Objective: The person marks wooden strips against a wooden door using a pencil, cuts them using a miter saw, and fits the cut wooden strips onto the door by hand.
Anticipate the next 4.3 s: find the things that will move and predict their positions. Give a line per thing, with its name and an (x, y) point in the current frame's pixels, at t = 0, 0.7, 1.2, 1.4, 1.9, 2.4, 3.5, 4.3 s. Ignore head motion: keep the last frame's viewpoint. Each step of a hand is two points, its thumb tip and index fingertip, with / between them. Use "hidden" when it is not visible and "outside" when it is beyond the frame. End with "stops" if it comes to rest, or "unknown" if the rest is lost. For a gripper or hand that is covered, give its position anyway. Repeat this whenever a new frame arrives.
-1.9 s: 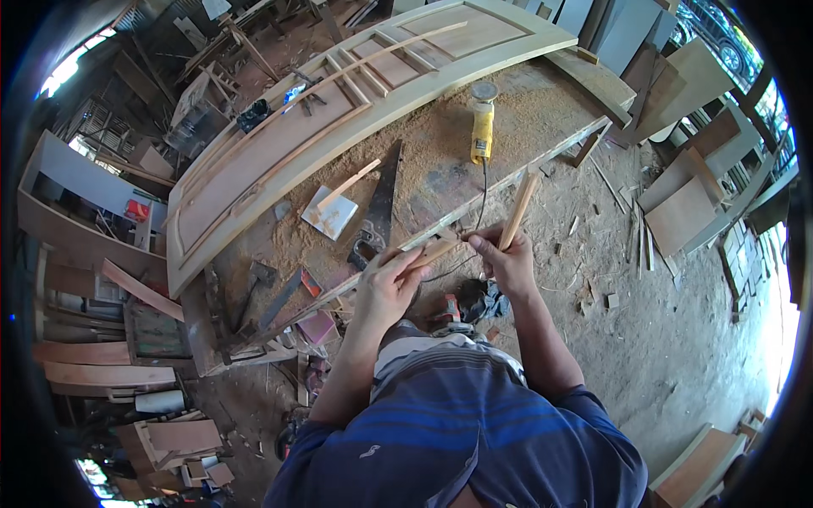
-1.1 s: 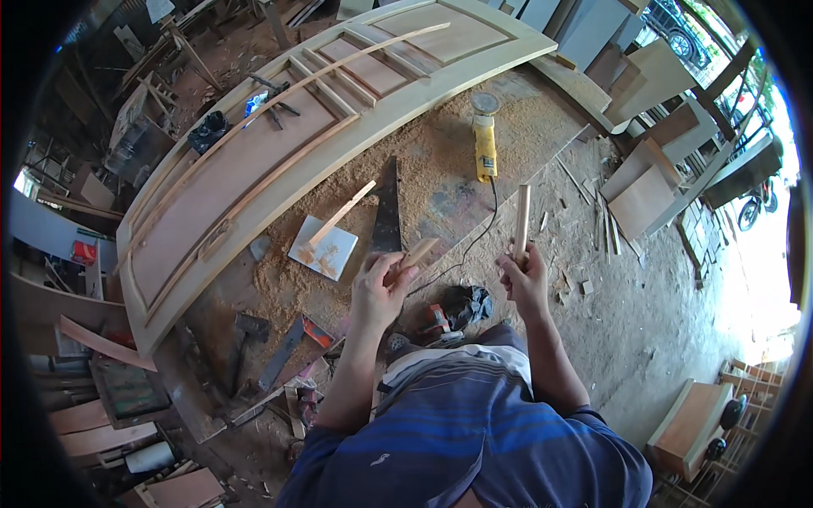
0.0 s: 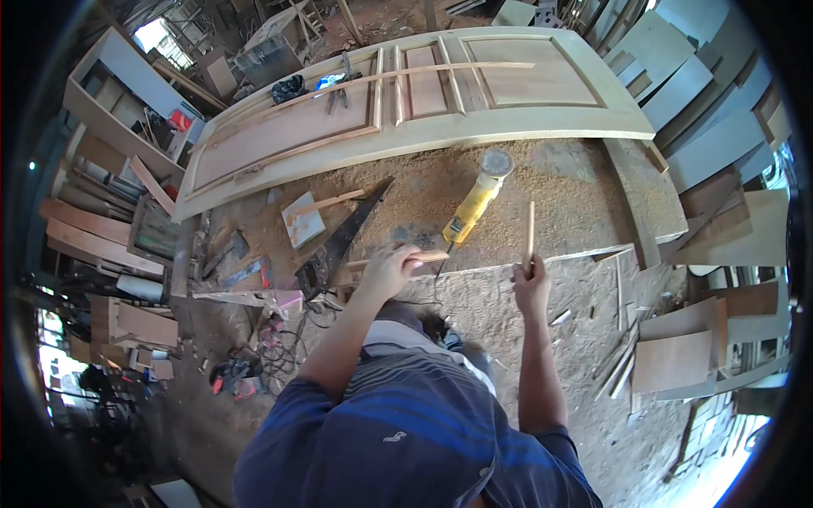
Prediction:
short wooden molding strip: (396, 259) (396, 240) (399, 231) (413, 163) (427, 129) (429, 127) (439, 136) (427, 130)
short wooden molding strip: (530, 241) (512, 211) (515, 207) (521, 196) (520, 210) stops
left hand: (419, 262)/(416, 252) (412, 237)/(407, 229) (412, 226)/(409, 218) (429, 161)/(426, 153) (443, 130)/(441, 124) (446, 131)/(444, 124) (456, 130)/(453, 125) (460, 128)/(458, 124)
right hand: (516, 266)/(523, 258) (509, 237)/(520, 228) (512, 234)/(523, 224) (521, 225)/(530, 213) (527, 153)/(531, 144) (472, 127)/(471, 121) (474, 133)/(470, 122) (401, 131)/(403, 130)

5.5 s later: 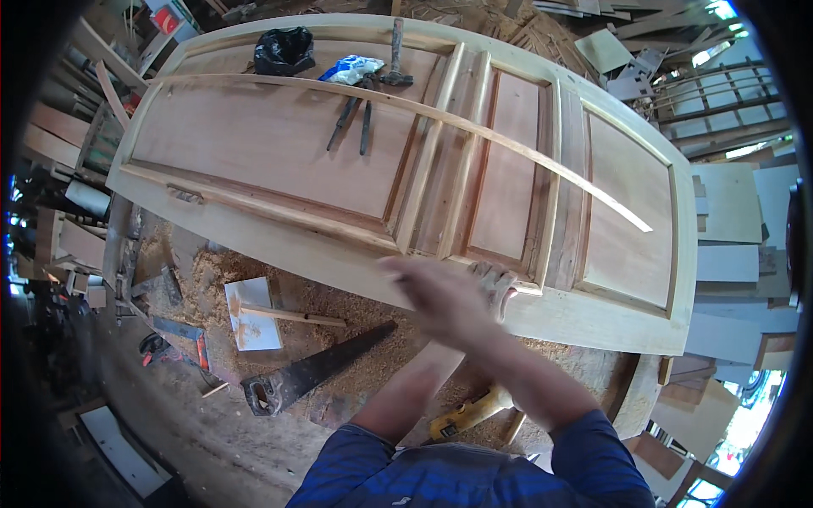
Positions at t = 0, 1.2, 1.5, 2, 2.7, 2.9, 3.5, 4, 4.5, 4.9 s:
short wooden molding strip: (502, 279) (486, 281) (484, 282) (478, 278) (483, 276) (483, 277) (484, 279) (486, 277) (476, 276) (473, 277)
dark green pencil: hidden (546, 315) (544, 314) (541, 315) (547, 318) (549, 318) (553, 319) (555, 315) (524, 230) (496, 237)
left hand: (515, 292)/(513, 279) (457, 286)/(451, 268) (419, 288)/(411, 273) (406, 278)/(400, 265) (436, 278)/(417, 260) (448, 283)/(422, 261) (452, 283)/(429, 263) (461, 277)/(428, 263) (459, 278)/(427, 265) (459, 284)/(430, 265)
right hand: (401, 286)/(396, 262) (541, 305)/(548, 300) (541, 304)/(547, 299) (538, 304)/(545, 300) (539, 305)/(545, 302) (541, 305)/(546, 302) (543, 307)/(547, 304) (546, 305)/(551, 300) (532, 231)/(499, 204) (485, 230)/(470, 236)

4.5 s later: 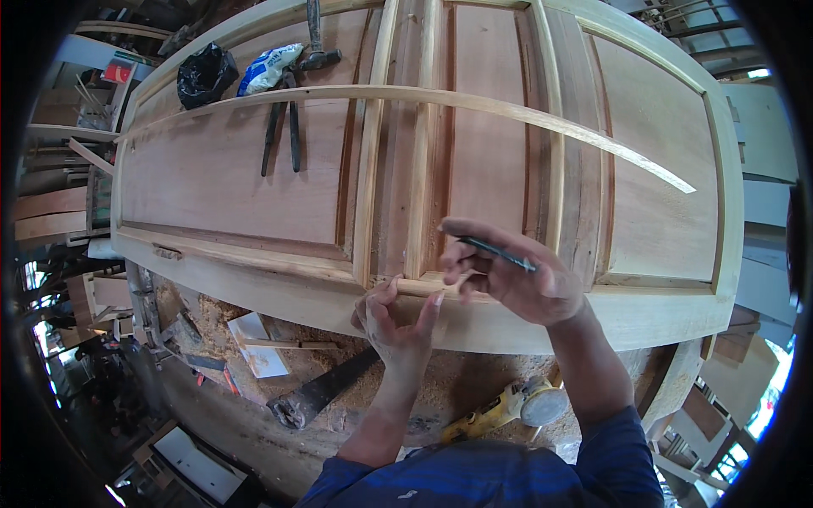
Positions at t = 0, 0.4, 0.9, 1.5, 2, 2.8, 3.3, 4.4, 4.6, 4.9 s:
short wooden molding strip: (460, 290) (454, 293) (459, 297) (455, 297) (453, 297) (456, 296) (465, 290) (473, 390) (481, 446) (501, 484)
short wooden molding strip: (541, 419) (541, 419) (541, 419) (541, 419) (541, 419) (541, 419) (541, 419) (541, 419) (541, 419) (539, 394)
dark green pencil: (495, 251) (473, 243) (459, 248) (461, 250) (461, 252) (459, 251) (534, 261) (547, 467) (560, 412) (543, 380)
right hand: (503, 260)/(459, 210) (456, 239)/(439, 247) (441, 258)/(431, 264) (444, 261)/(433, 268) (445, 261)/(433, 268) (441, 260)/(432, 269) (502, 258)/(495, 238) (532, 450)/(540, 455) (558, 402)/(564, 394) (534, 380)/(549, 370)

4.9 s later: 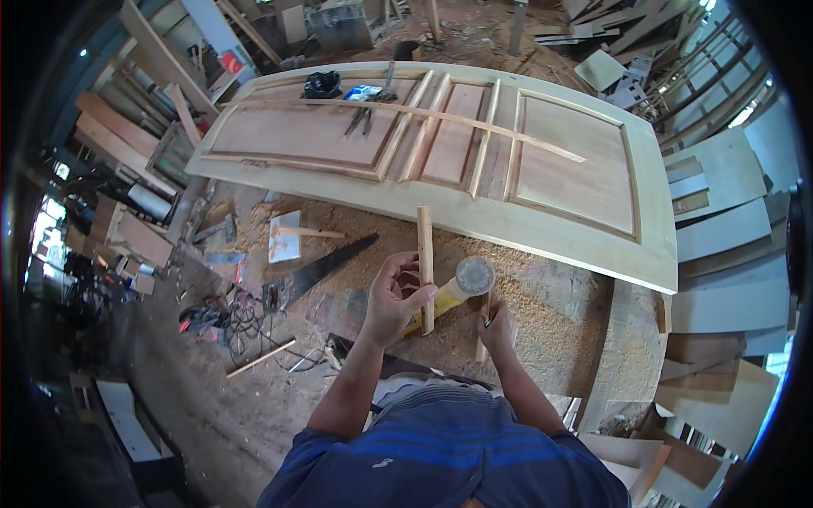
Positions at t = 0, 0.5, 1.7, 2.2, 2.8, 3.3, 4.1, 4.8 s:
short wooden molding strip: (427, 269) (436, 321) (226, 495) (197, 490) (151, 453) (127, 429) (104, 367) (106, 330)
short wooden molding strip: (484, 324) (473, 340) (236, 502) (181, 478) (138, 438) (118, 417) (101, 360) (104, 331)
dark green pencil: (489, 319) (496, 334) (259, 490) (193, 470) (147, 434) (125, 415) (106, 360) (107, 339)
left hand: (433, 288)/(419, 256) (443, 336)/(432, 308) (234, 502)/(231, 495) (203, 496)/(196, 489) (153, 456)/(150, 452) (126, 429)/(126, 427) (102, 368)/(104, 367) (105, 332)/(105, 328)
right hand: (481, 317)/(494, 308) (470, 341)/(473, 316) (253, 492)/(244, 480) (192, 481)/(188, 472) (148, 444)/(147, 438) (126, 422)/(126, 416) (106, 365)/(106, 360) (108, 337)/(110, 333)

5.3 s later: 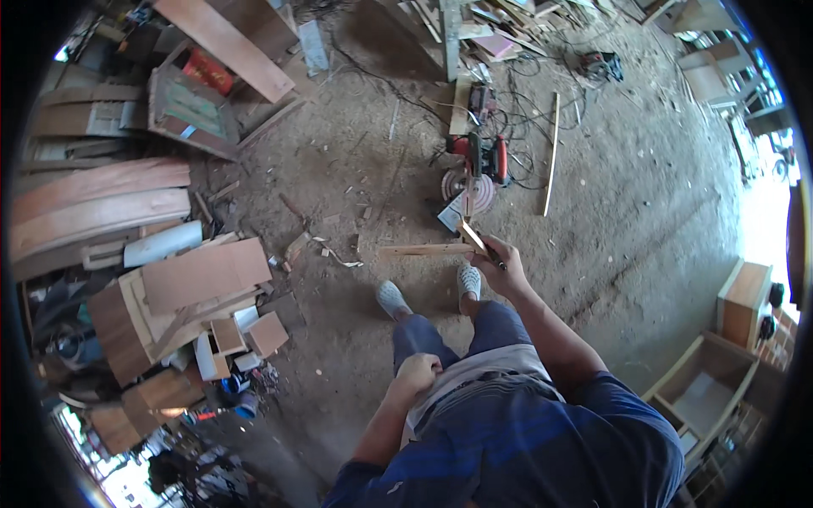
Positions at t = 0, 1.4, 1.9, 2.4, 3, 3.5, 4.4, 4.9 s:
short wooden molding strip: (426, 250) (452, 213) (456, 202) (455, 202) (460, 200) stops
short wooden molding strip: (473, 237) (491, 239) (488, 250) stops
dark green pencil: (493, 255) (494, 247) (485, 244) stops
red and black miter saw: (474, 169) (474, 169) (474, 169) (478, 179) (481, 182) (486, 186) stops
left hand: (438, 367)/(435, 363) (449, 221)/(448, 214) (452, 210)/(451, 204) (450, 208)/(447, 199) (459, 206)/(449, 197) stops
right hand: (470, 256)/(475, 244) (491, 246)/(494, 239) (485, 255)/(484, 239) (494, 155)/(499, 140) (503, 148)/(503, 142) (512, 168)/(518, 161) (501, 178)/(512, 173) (514, 173)/(508, 174)

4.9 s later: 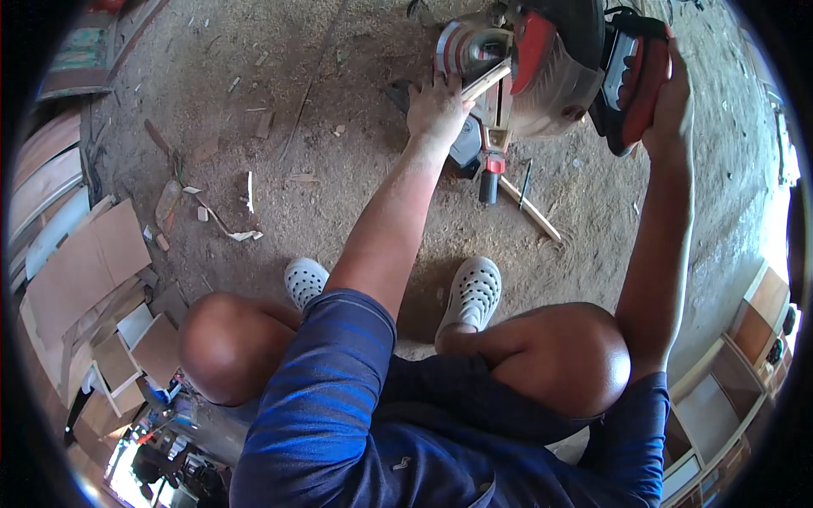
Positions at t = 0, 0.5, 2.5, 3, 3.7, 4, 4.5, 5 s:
short wooden molding strip: (476, 88) (475, 89) (476, 89) (473, 91) (472, 87) (475, 89) (460, 94) (457, 95)
red and black miter saw: (546, 74) (546, 73) (534, 83) (533, 86) (524, 90) (542, 83) (501, 89) hidden
left hand: (471, 102)/(452, 78) (469, 109)/(450, 85) (472, 102)/(453, 81) (471, 101)/(453, 79) (469, 99)/(451, 79) (465, 104)/(445, 82) (462, 102)/(437, 77) (461, 103)/(435, 77)
right hand: (668, 43)/(633, 42) (668, 28)/(635, 40) (658, 104)/(622, 108) (652, 111)/(615, 116) (629, 134)/(591, 132) (662, 62)/(621, 58) outside unknown

